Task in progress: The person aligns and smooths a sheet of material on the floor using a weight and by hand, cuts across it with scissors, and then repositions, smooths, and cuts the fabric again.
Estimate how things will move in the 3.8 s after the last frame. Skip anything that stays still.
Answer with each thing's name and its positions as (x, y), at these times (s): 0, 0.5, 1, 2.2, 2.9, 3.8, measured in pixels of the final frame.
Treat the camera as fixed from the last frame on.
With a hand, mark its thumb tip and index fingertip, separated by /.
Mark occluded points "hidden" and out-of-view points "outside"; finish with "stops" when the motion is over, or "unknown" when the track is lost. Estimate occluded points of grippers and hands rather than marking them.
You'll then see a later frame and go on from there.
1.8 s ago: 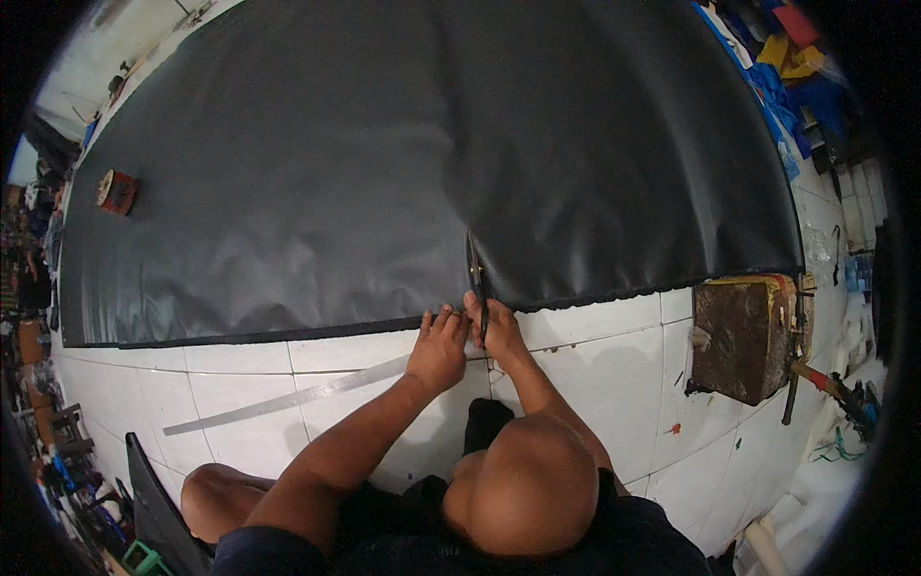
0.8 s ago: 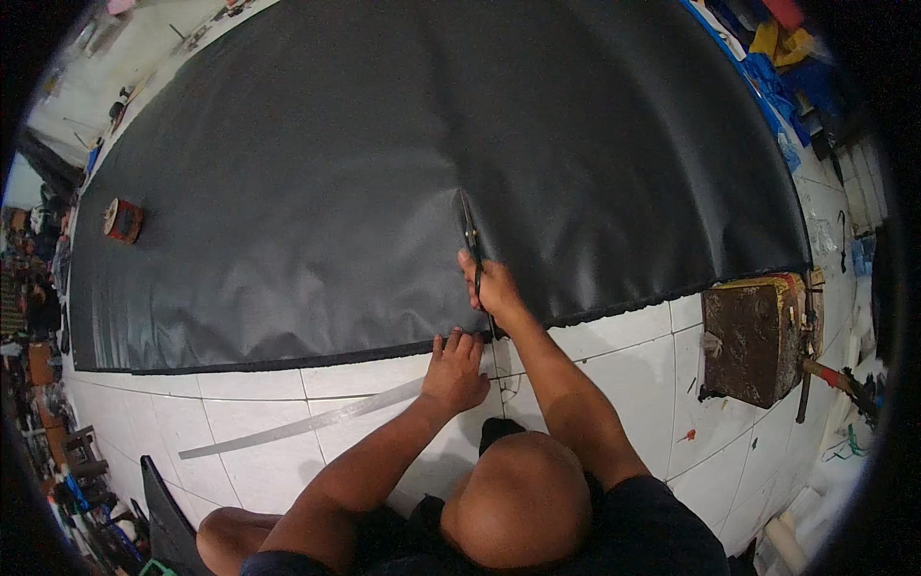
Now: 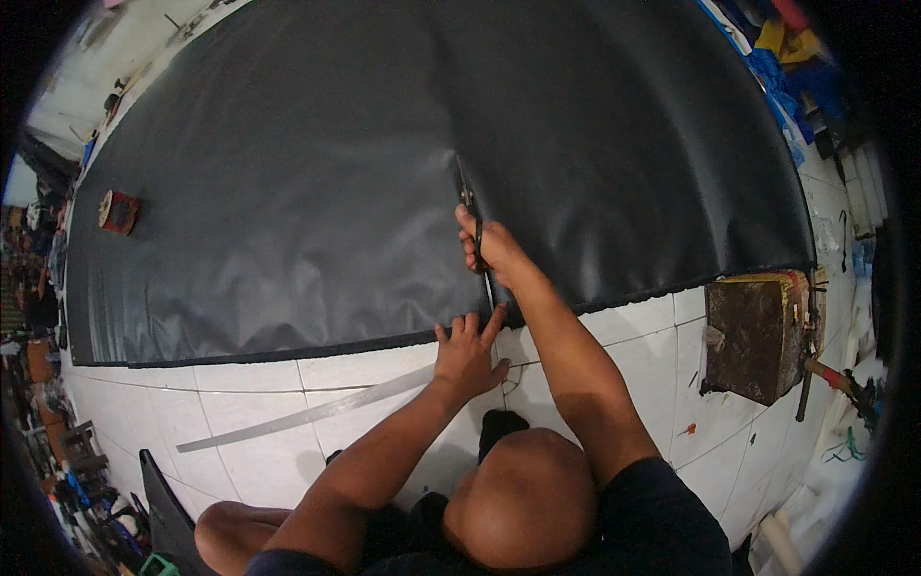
black-handled scissors: (471, 207) (469, 202) (465, 183) (441, 99) (437, 81) (430, 75)
left hand: (503, 366)/(499, 308) (499, 368)/(496, 314) (496, 365)/(498, 316) (497, 370)/(500, 327) (501, 374)/(503, 325) (464, 177)/(434, 140)
right hand: (459, 206)/(465, 238) (456, 205)/(465, 235) (453, 192)/(462, 220) (428, 99)/(436, 126) (421, 81)/(431, 107) (417, 78)/(428, 101)

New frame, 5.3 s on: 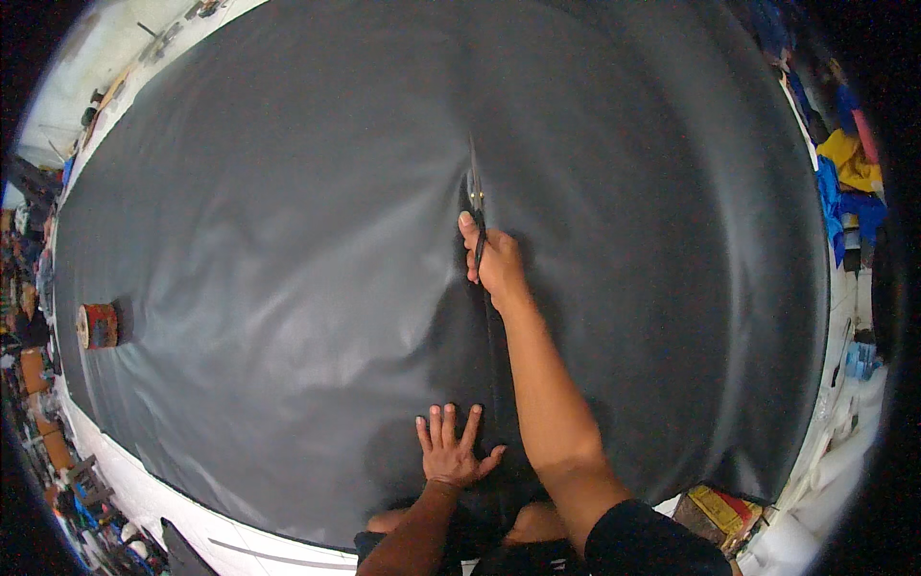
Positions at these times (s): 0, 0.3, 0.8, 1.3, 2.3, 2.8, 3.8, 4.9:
black-handled scissors: (476, 206) (468, 185) (450, 101) (468, 66) outside outside (557, 117) (656, 453)
left hand: (502, 448)/(477, 409) (501, 449)/(476, 411) (500, 452)/(478, 416) (454, 304)/(433, 283) (423, 149)/(395, 129) (425, 164)/(398, 140) (443, 151)/(410, 127) (426, 546)/(420, 526)
right hand: (459, 220)/(468, 251) (455, 203)/(466, 236) (441, 116)/(452, 148) (455, 92)/(459, 128) (441, 26)/(450, 54) outside/(442, 4) (574, 173)/(592, 166) (616, 432)/(637, 417)

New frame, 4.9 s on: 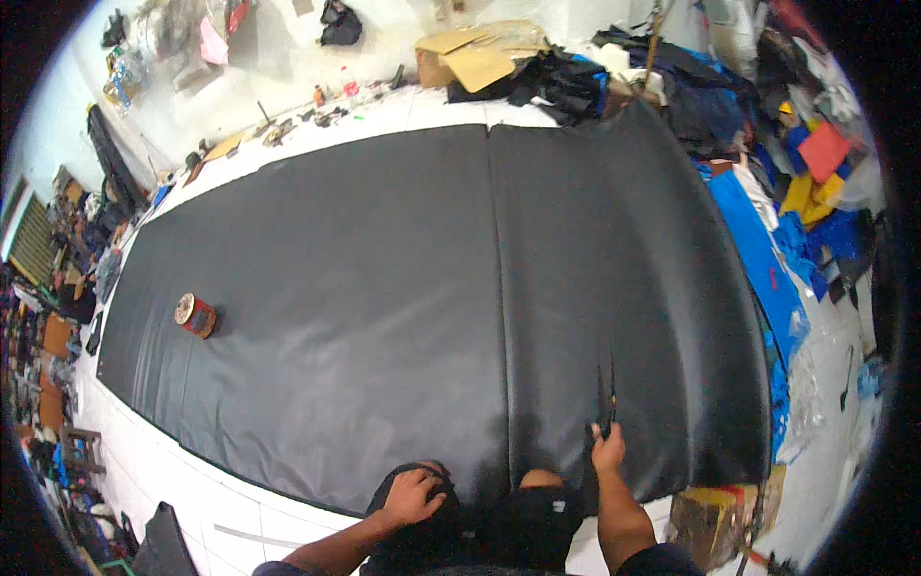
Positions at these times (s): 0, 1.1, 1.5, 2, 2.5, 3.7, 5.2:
black-handled scissors: (607, 402) (614, 568) outside stops
black leatherette sheet on a roll: (619, 295) (619, 295) (625, 387) (659, 290) (724, 233) (558, 152) (186, 218)
left hand: (446, 495)/(444, 479) (414, 519)/(399, 487) outside/(378, 564) outside (685, 263)/(658, 287) (390, 84)/(394, 89) (171, 164)/(175, 163)
right hand: (593, 428)/(611, 422) (569, 518)/(579, 505) (545, 500)/(559, 485) (693, 458)/(671, 472) (698, 519)/(707, 458) (208, 454)/(223, 471) (96, 362)/(104, 371)

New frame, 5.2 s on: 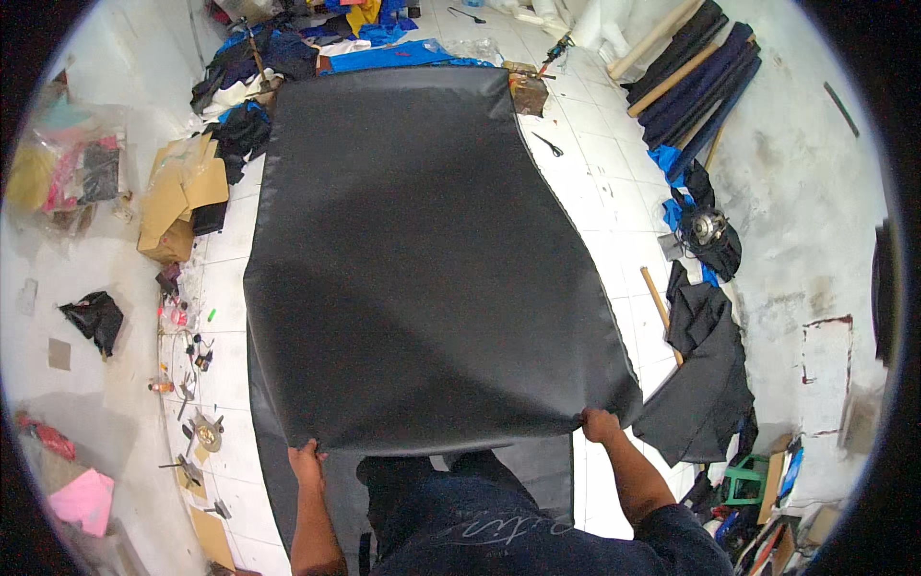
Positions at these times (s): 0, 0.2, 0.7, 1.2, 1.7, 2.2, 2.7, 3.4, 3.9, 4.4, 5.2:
red tin can weight: (450, 421) (450, 421) (450, 421) (450, 421) (450, 421) (450, 421) (449, 421) (446, 438) stops
black leatherette sheet on a roll: (424, 266) (434, 287) (420, 305) (421, 316) (410, 317) (377, 347) (381, 333) (439, 306) (459, 305) (466, 319) (468, 328)
left hand: (313, 442)/(308, 441) (388, 500)/(376, 495) outside (344, 428)/(346, 429) (329, 408)/(329, 406) (351, 392)/(338, 398) (336, 403)/(313, 411) (311, 401)/(307, 403) (340, 380)/(327, 380) (329, 385)/(326, 387) (321, 404)/(317, 402)
right hand: (583, 416)/(581, 410) (572, 433)/(571, 425) (538, 415)/(539, 403) (525, 400)/(528, 395) (535, 398)/(540, 391) (497, 400)/(493, 391) (459, 425)/(469, 412) (444, 447)/(448, 436) (444, 432)/(450, 421) (561, 372)/(557, 382) (571, 389)/(571, 398)

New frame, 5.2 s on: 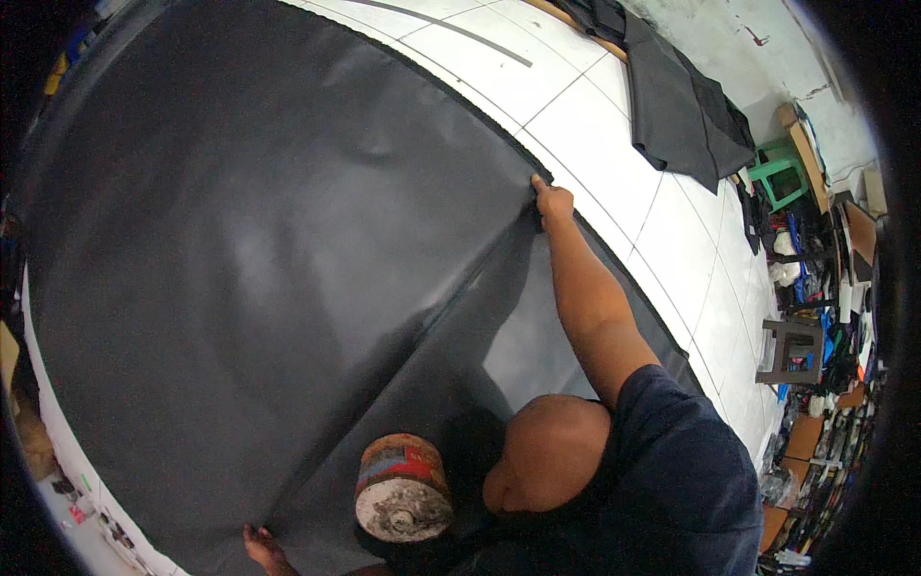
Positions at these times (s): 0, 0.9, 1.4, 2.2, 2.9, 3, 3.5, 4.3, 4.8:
black leatherette sheet on a roll: (266, 238) (242, 242) (243, 272) (165, 441) (157, 477) (161, 479) (166, 471) (173, 300) (173, 300)
left hand: (248, 526)/(246, 524) (247, 530)/(250, 528) (252, 527)/(254, 529) (237, 528)/(248, 529) (211, 565)/(201, 571) (221, 568)/(214, 571) (200, 547)/(199, 556) (289, 491)/(254, 477) (293, 499)/(257, 477)
right hand: (528, 177)/(540, 192) (513, 180)/(528, 164) (522, 180)/(538, 166) (429, 342)/(404, 328) (456, 326)/(423, 303) (455, 331)/(421, 308) (459, 336)/(432, 308) (396, 445)/(375, 412) (414, 493)/(393, 478)

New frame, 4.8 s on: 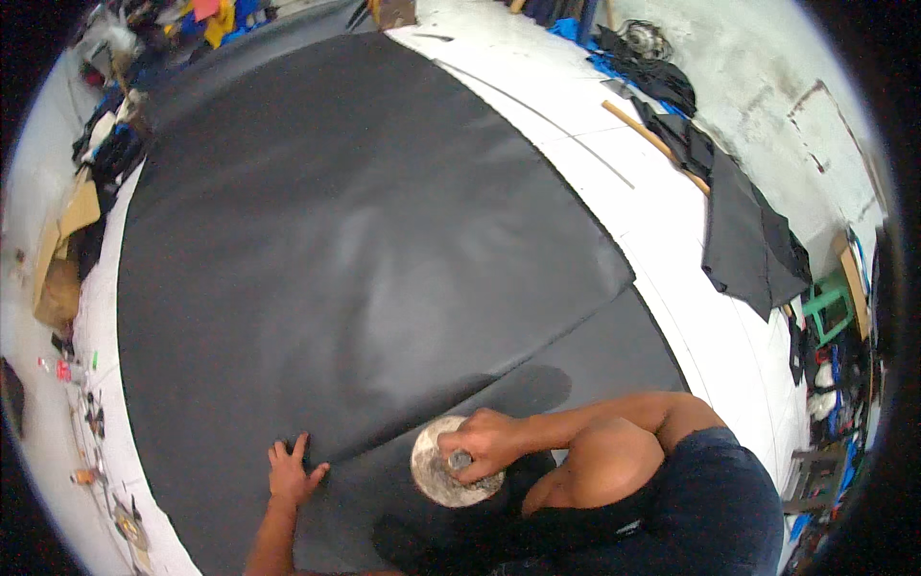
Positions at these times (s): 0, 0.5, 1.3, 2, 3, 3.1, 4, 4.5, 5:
red tin can weight: (456, 461) (429, 359) (429, 348) stops
black leatherette sheet on a roll: (360, 230) (360, 230) (360, 230) (360, 230) (360, 230) (360, 230) (360, 230) (360, 230) (351, 83)
left hand: (325, 472)/(302, 438) (322, 475)/(301, 441) outside (781, 532)/(716, 544) (690, 81)/(668, 93) (677, 51)/(657, 61) outside/(513, 3) outside (453, 80)/(436, 85)
right hand: (462, 478)/(450, 458) (441, 374)/(444, 354) (576, 573)/(573, 534) (792, 513)/(763, 518) (792, 129)/(792, 166) (778, 113)/(778, 147) outside outside (377, 52)/(387, 54)

